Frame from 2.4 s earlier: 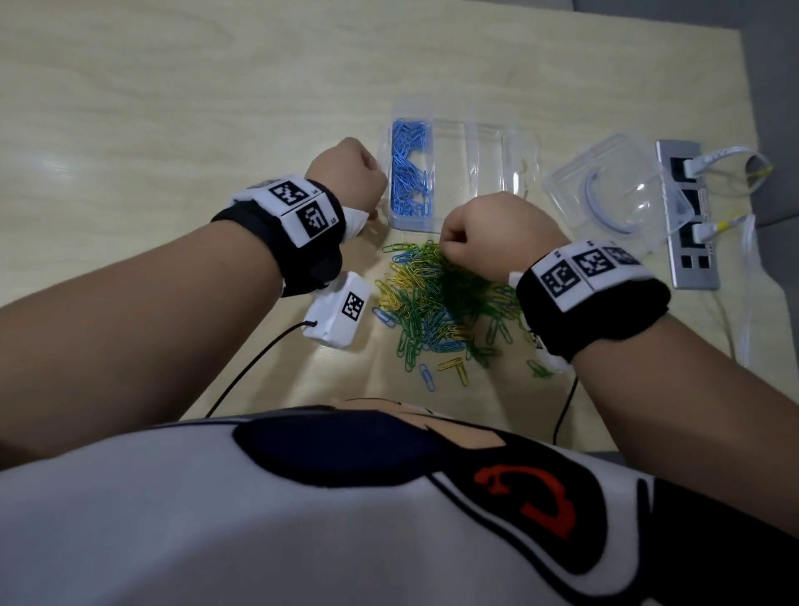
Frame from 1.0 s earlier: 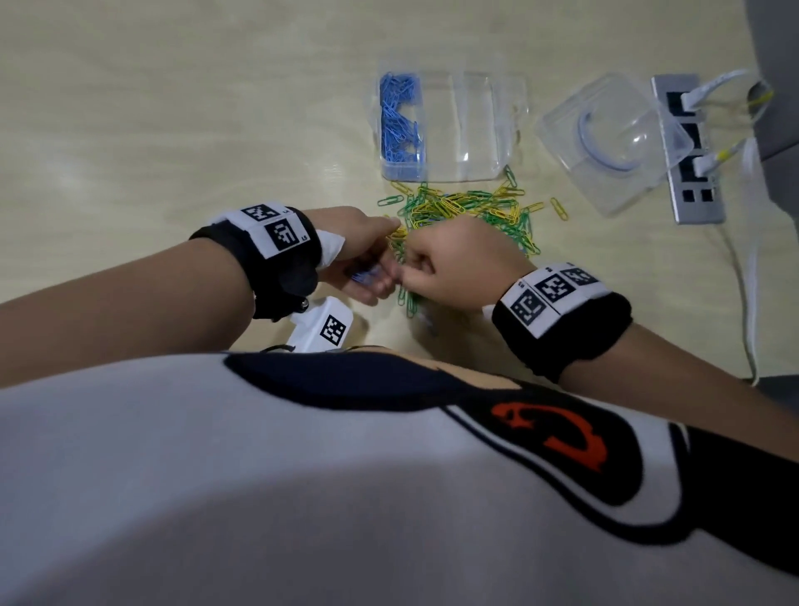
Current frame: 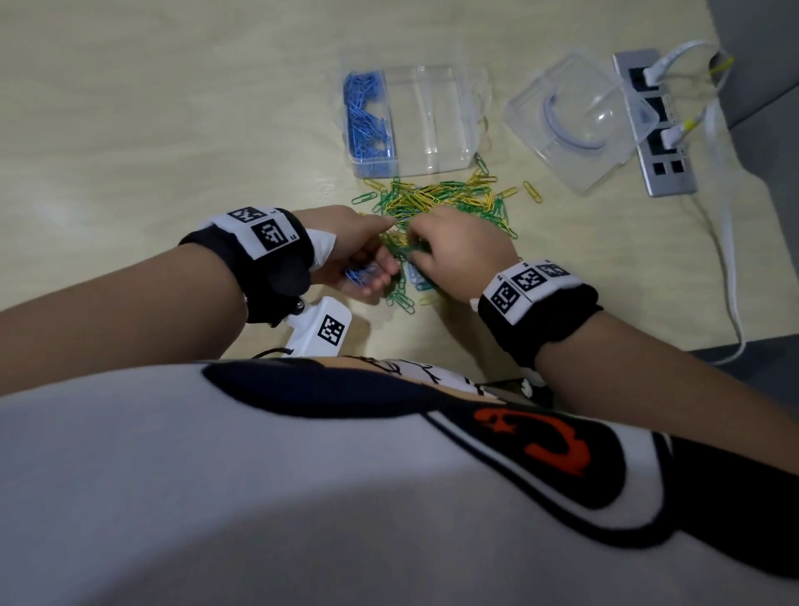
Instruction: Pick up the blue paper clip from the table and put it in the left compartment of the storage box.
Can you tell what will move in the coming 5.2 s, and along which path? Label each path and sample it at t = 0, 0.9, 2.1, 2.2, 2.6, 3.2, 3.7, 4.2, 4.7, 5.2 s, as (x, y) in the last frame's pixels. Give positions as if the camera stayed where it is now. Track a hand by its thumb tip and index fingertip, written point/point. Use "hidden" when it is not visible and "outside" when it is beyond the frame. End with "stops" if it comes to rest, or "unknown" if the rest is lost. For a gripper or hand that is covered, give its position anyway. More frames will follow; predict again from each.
bunch of blue paper clips: (360, 274) (357, 269) (381, 265) (383, 264) (375, 263) (379, 264) (382, 264) (384, 262) (369, 262) (370, 263)
left hand: (395, 216)/(396, 272) (394, 211)/(395, 268) (408, 201)/(415, 257) (410, 201)/(417, 254) (392, 188)/(410, 260) (396, 184)/(417, 261) (403, 183)/(419, 257) (400, 182)/(419, 258) (397, 198)/(402, 262) (396, 198)/(404, 264)
right hand: (408, 249)/(414, 237) (434, 254)/(437, 253) (410, 249)/(412, 249) (409, 240)/(411, 238) (398, 242)/(406, 242) (396, 244)/(402, 244) (395, 248)/(402, 252) (395, 237)/(405, 238) (449, 231)/(442, 235) (437, 243)/(442, 248)

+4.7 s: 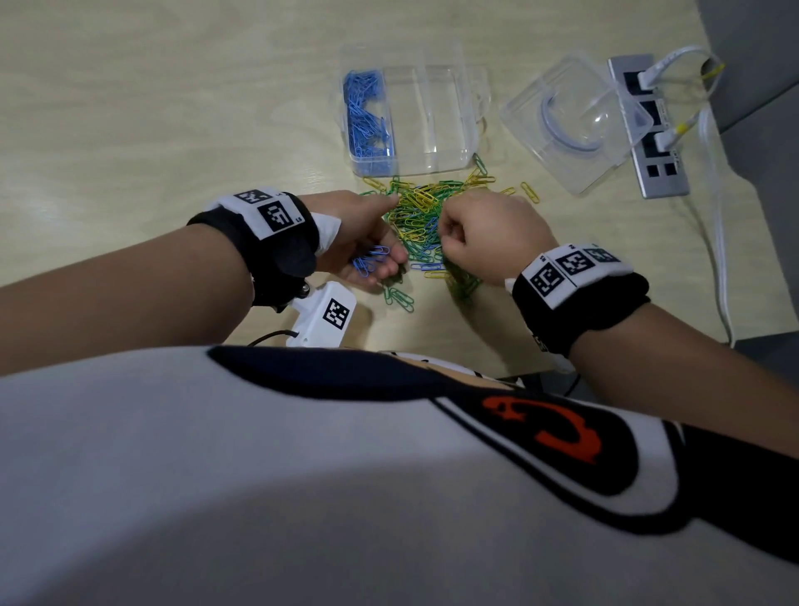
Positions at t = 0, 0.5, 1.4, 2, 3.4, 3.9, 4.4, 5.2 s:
bunch of blue paper clips: (368, 260) (369, 261) (378, 255) (360, 252) (372, 246) (367, 248) (382, 249) (381, 246)
left hand: (396, 197)/(402, 260) (395, 197)/(404, 263) (396, 189)/(412, 253) (376, 188)/(391, 251) (395, 196)/(404, 243) (391, 201)/(399, 244) (405, 199)/(414, 250) (406, 191)/(413, 248)
right hand: (449, 230)/(441, 234) (436, 242)/(441, 247) (412, 233)/(404, 230) (416, 240)/(420, 243) (426, 210)/(423, 205) (480, 229)/(455, 225) (439, 233)/(438, 235) (435, 238)/(438, 237)

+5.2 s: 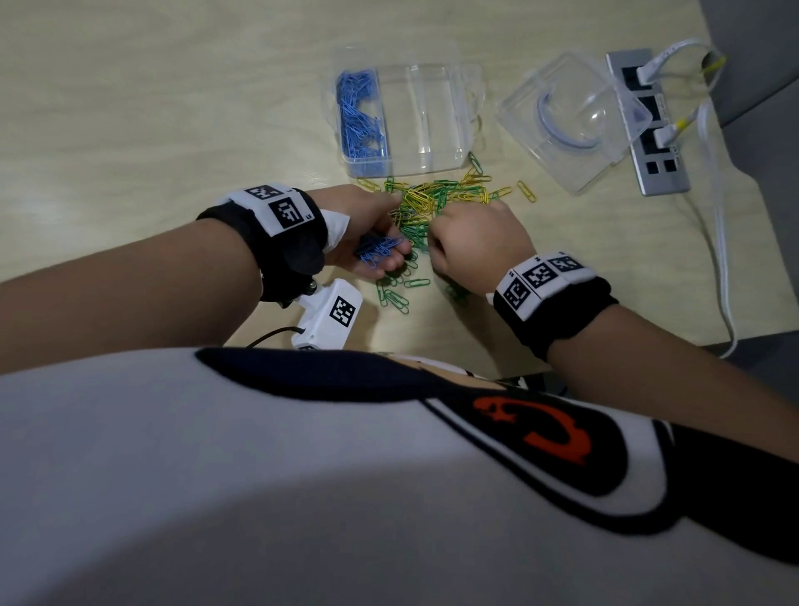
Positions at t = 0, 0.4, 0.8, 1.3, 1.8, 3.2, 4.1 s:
bunch of blue paper clips: (376, 247) (396, 248) (396, 249) (404, 253) (402, 251) (388, 247) (391, 250)
left hand: (399, 192)/(408, 249) (416, 190)/(426, 249) (422, 198)/(428, 250) (431, 201)/(436, 254) (429, 200)/(434, 253) (414, 207)/(417, 243) (420, 215)/(420, 251)
right hand: (430, 239)/(433, 238) (450, 209)/(440, 210) (485, 230)/(475, 232) (472, 239)/(474, 239) (463, 225)/(459, 213) (440, 235)/(450, 224) (467, 245)/(470, 249)

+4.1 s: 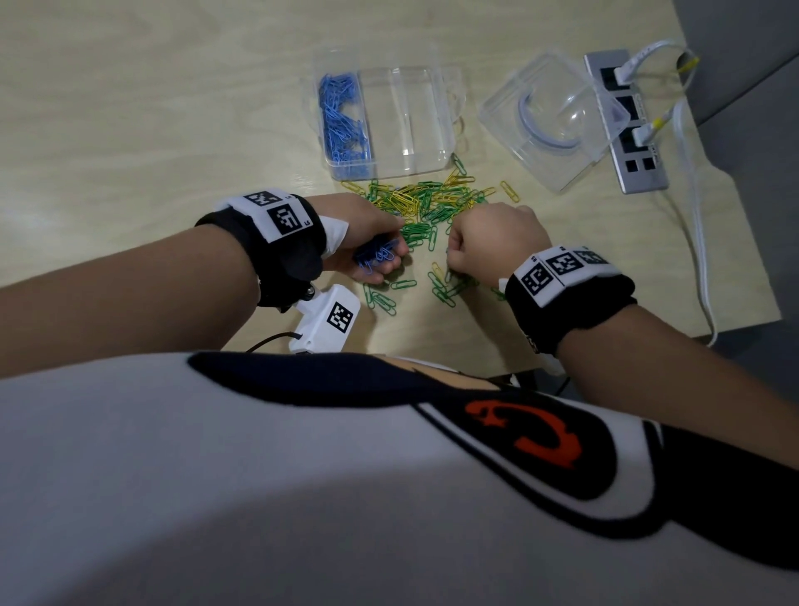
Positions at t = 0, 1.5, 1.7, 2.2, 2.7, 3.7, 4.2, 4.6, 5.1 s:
bunch of blue paper clips: (376, 252) (381, 252) (375, 253) (368, 253) (371, 251) (334, 242) (340, 241) (353, 236) (350, 235)
blue paper clip: hidden hidden hidden hidden hidden hidden (411, 206) (377, 209) (370, 219)
left hand: (404, 217)/(405, 252) (414, 209)/(412, 252) (408, 206)/(407, 251) (401, 208)/(400, 252) (393, 195)/(401, 240) (359, 193)/(363, 236) (366, 193)/(367, 235) (362, 175)/(380, 226) (365, 182)/(379, 224)
right hand: (452, 245)/(455, 250) (458, 240)/(457, 236) (460, 226)/(457, 233) (454, 249)/(455, 252) (388, 221)/(386, 225) (406, 215)/(404, 216) (422, 202)/(422, 206) (381, 217)/(383, 213) (387, 216)/(369, 214)

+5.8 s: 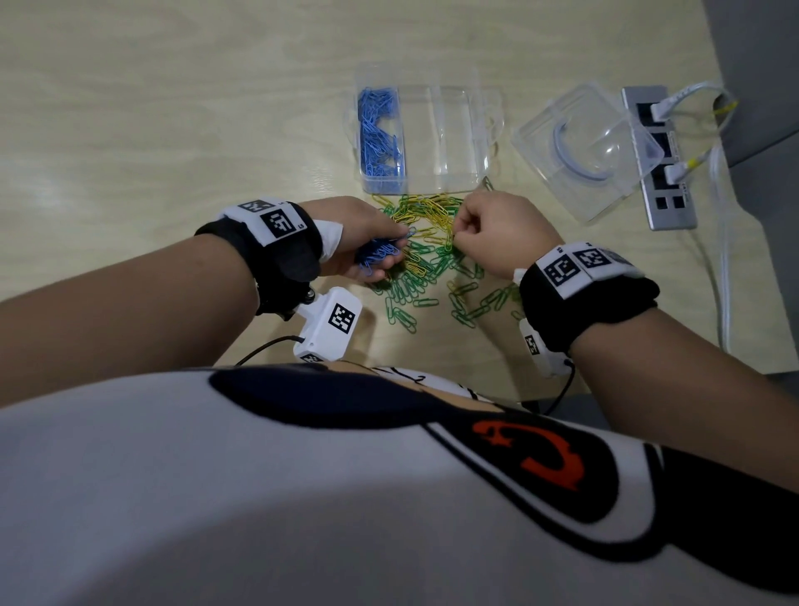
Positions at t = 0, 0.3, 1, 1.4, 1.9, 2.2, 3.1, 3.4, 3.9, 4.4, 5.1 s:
bunch of blue paper clips: (377, 254) (375, 252) (366, 250) (368, 246) (381, 246) (402, 245) (406, 252) (409, 252) (418, 254) (426, 253) (444, 246)
blue paper clip: hidden hidden hidden hidden hidden hidden hidden (502, 250) (503, 241) (502, 249) (498, 229)
left hand: (409, 227)/(404, 243) (404, 232)/(407, 245) (396, 229)/(396, 242) (396, 202)/(394, 239) (404, 195)/(410, 242) (425, 196)/(429, 240) (427, 227)/(431, 245) (432, 229)/(435, 247) (446, 225)/(445, 251) (456, 221)/(455, 248) (464, 200)/(471, 240)
right hand: (465, 228)/(454, 231) (437, 229)/(419, 217) (439, 209)/(438, 205) (451, 221)/(447, 219) (448, 205)/(440, 206) (460, 196)/(450, 196) (473, 262)/(479, 229) (536, 241)/(518, 229) (524, 229)/(516, 228) (509, 245)/(509, 238) (510, 238)/(508, 233)

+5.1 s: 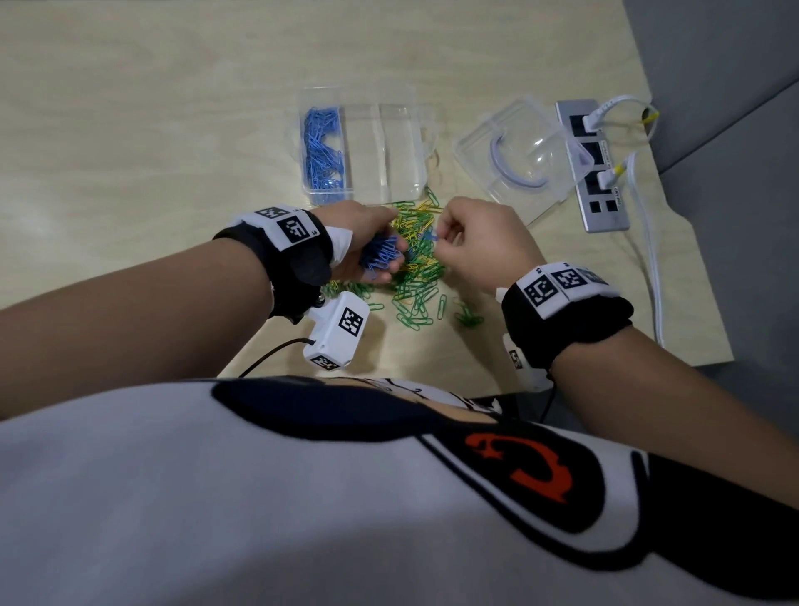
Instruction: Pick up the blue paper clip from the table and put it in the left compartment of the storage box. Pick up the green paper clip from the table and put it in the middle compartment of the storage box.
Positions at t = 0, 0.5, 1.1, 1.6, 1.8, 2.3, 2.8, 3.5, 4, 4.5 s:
bunch of blue paper clips: (381, 252) (354, 249) (352, 250) (349, 256) (349, 256) (360, 256) (366, 240) (280, 207) (282, 144) hidden
pile of green and yellow paper clips: (419, 262) (419, 262) (419, 262) (419, 262) (419, 262) (419, 262) (419, 262) (374, 260) (318, 244) (318, 244)
left hand: (398, 209)/(405, 246) (378, 217)/(377, 240) (375, 216)/(374, 240) (375, 223)/(373, 249) (374, 222)/(372, 248) (381, 219)/(385, 252) (386, 203)/(388, 230) (293, 170)/(299, 196) (283, 101)/(299, 128) (295, 55)/(311, 93)
right hand: (443, 243)/(440, 238) (407, 224)/(417, 221) (465, 238)/(443, 235) (457, 258)/(461, 260) (458, 251)/(466, 246) (456, 243)/(455, 249) (503, 285)/(517, 259) (438, 242)/(432, 201) (368, 200)/(356, 170) (365, 222)/(356, 177)

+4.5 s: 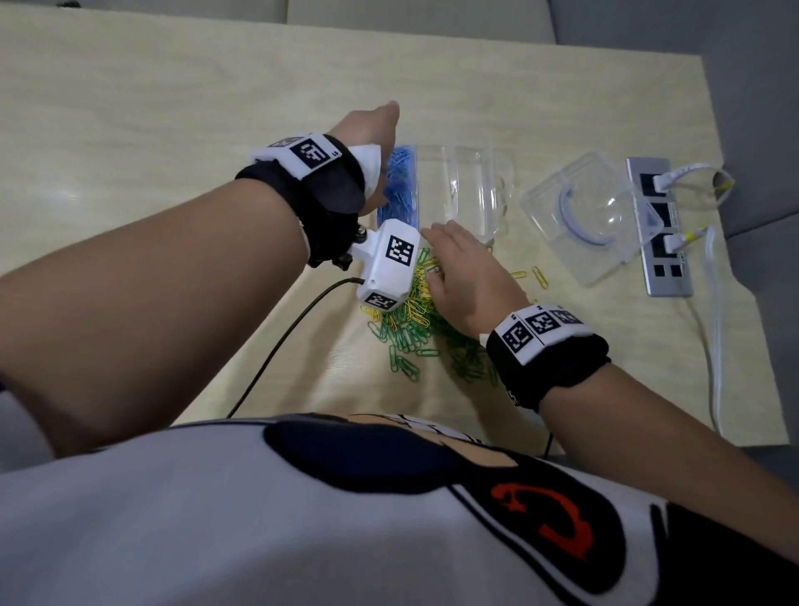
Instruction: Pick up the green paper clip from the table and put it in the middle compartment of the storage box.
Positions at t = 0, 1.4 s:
left hand: (390, 105)/(401, 143) (389, 292)/(391, 317)
right hand: (432, 268)/(427, 222) (448, 308)/(449, 303)

